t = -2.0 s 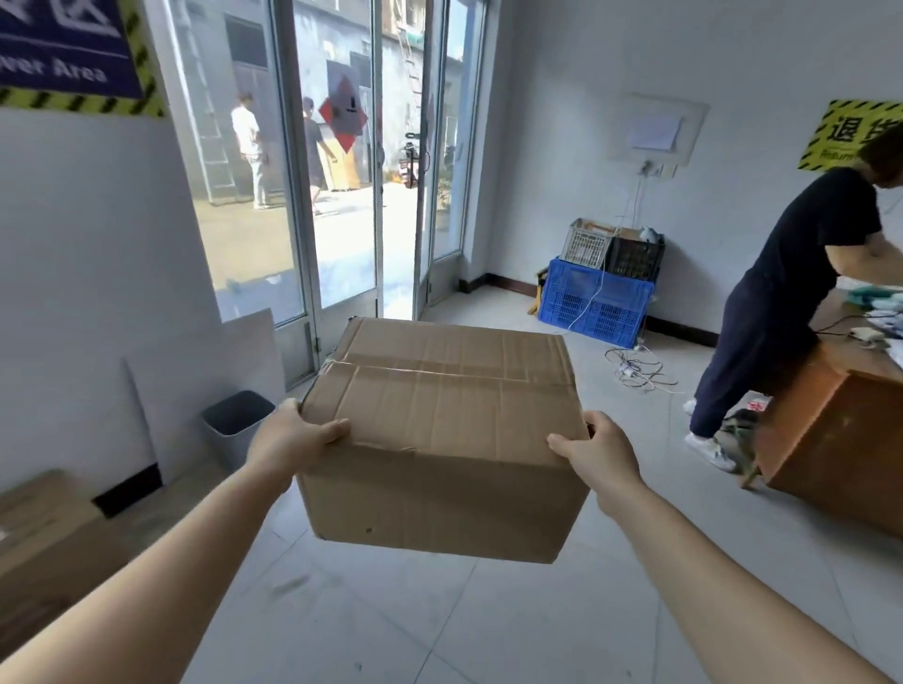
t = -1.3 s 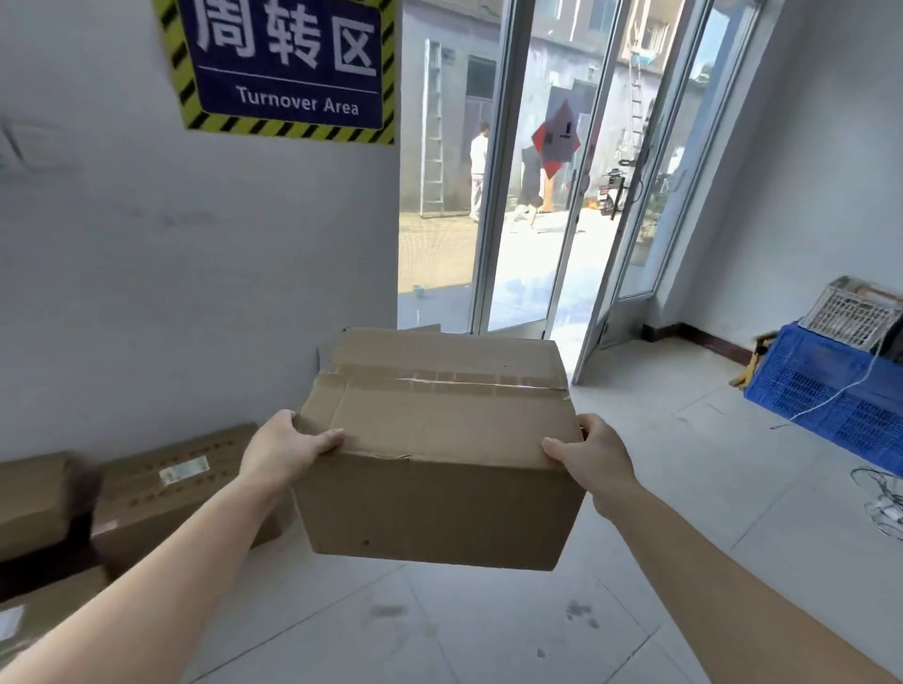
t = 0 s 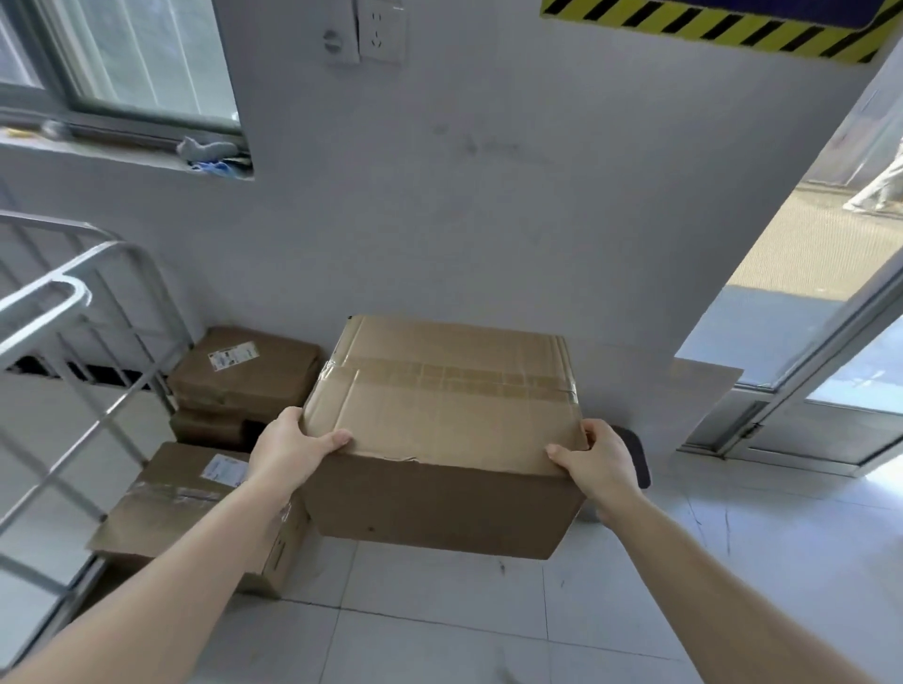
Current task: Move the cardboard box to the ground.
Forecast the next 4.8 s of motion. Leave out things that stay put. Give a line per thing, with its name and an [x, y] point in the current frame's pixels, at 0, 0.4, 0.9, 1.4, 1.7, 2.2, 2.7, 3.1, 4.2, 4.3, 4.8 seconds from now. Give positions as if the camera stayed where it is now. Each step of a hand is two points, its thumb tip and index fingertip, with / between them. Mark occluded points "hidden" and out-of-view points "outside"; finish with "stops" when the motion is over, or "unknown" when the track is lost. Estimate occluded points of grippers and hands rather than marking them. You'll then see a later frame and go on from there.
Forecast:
plain cardboard box with clear tape: [444, 409] [414, 389] [375, 453] [367, 502] [362, 517] [364, 513] [362, 512] [353, 525] stops
left hand: [351, 427]/[310, 413] [339, 414]/[307, 403] [303, 477]/[278, 463] [303, 525]/[280, 512] [305, 545]/[282, 534] [311, 541]/[290, 529] [306, 543]/[294, 533] [301, 512]/[295, 502] [150, 481]/[144, 453] [103, 511]/[93, 481] outside
right hand: [546, 444]/[571, 426] [492, 414]/[511, 404] [445, 478]/[454, 479] [421, 527]/[431, 526] [411, 543]/[419, 538] [406, 545]/[413, 539] [397, 537]/[411, 534] [392, 509]/[399, 511] [319, 432]/[329, 416] [295, 441]/[304, 421] outside

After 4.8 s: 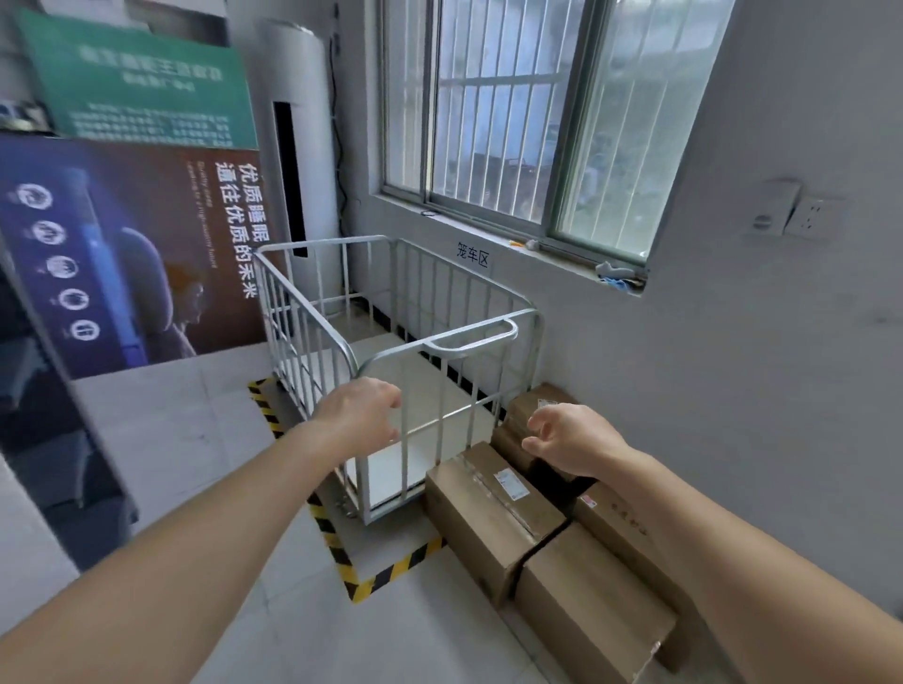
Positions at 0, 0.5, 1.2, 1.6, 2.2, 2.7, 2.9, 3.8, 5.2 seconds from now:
left hand: [401, 422]/[399, 399] outside unknown
right hand: [523, 435]/[526, 426] [218, 488]/[231, 471] unknown

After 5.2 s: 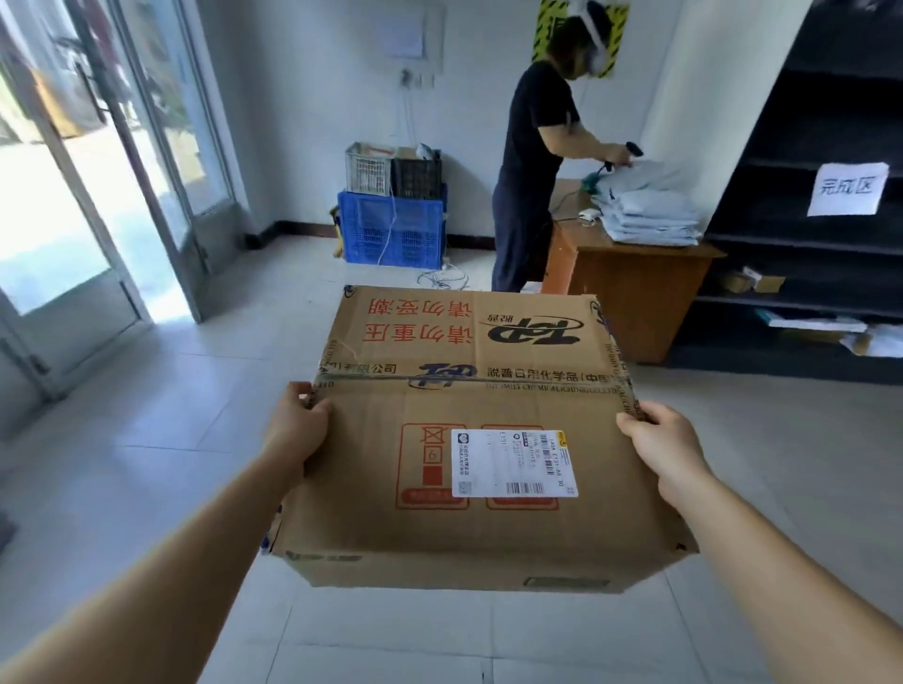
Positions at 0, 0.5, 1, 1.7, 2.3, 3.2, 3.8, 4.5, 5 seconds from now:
cardboard box with TOP logo and red print: [473, 423] [243, 366] [37, 382] outside outside hidden hidden hidden hidden
left hand: [325, 395]/[313, 384] [50, 380]/[42, 373] outside outside unknown
right hand: [623, 407]/[626, 400] [370, 313]/[375, 310] [177, 292]/[180, 293] outside outside unknown

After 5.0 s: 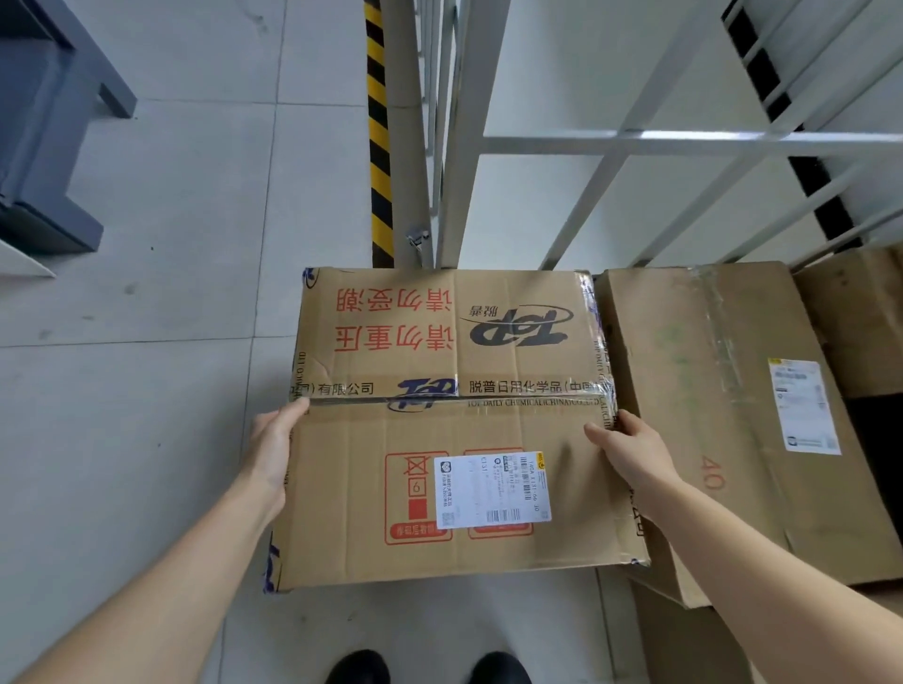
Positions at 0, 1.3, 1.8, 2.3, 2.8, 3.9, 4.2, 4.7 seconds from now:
left hand: [312, 391]/[315, 407] [285, 416]/[298, 377] unknown
right hand: [588, 425]/[614, 410] [688, 431]/[670, 386] unknown

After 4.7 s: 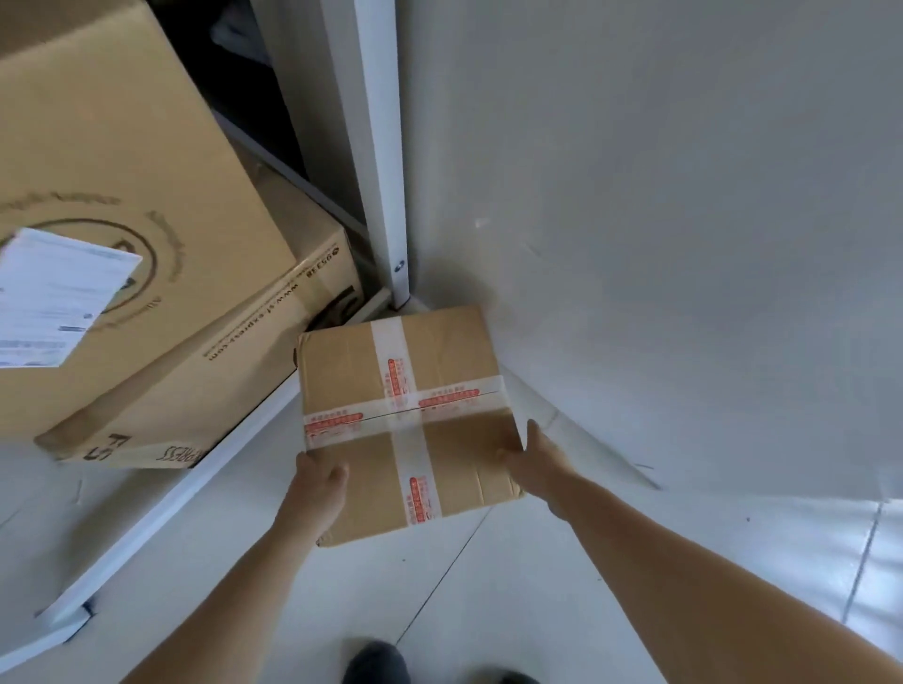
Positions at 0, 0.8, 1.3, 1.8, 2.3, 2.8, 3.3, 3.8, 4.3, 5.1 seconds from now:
small cardboard box with crossed red-and-white tape: [406, 420] [492, 425] outside hidden hidden hidden hidden hidden outside outside
left hand: [340, 464]/[322, 455] [187, 647]/[181, 433] unknown
right hand: [505, 454]/[517, 434] outside unknown

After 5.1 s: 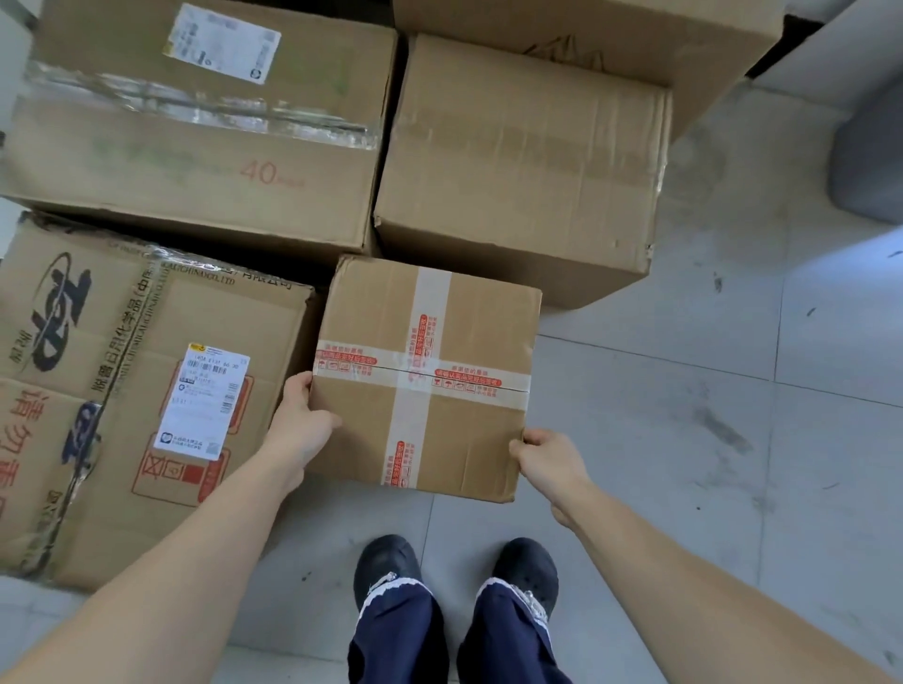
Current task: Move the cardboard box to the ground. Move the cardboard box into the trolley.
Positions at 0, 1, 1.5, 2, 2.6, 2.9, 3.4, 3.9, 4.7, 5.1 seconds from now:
large cardboard box with Chinese calligraphy: [607, 35] [607, 35] [607, 35] [552, 6] outside outside hidden hidden hidden hidden
left hand: [335, 418]/[318, 374] outside outside outside outside outside unknown
right hand: [519, 447]/[505, 453] outside outside outside outside outside unknown

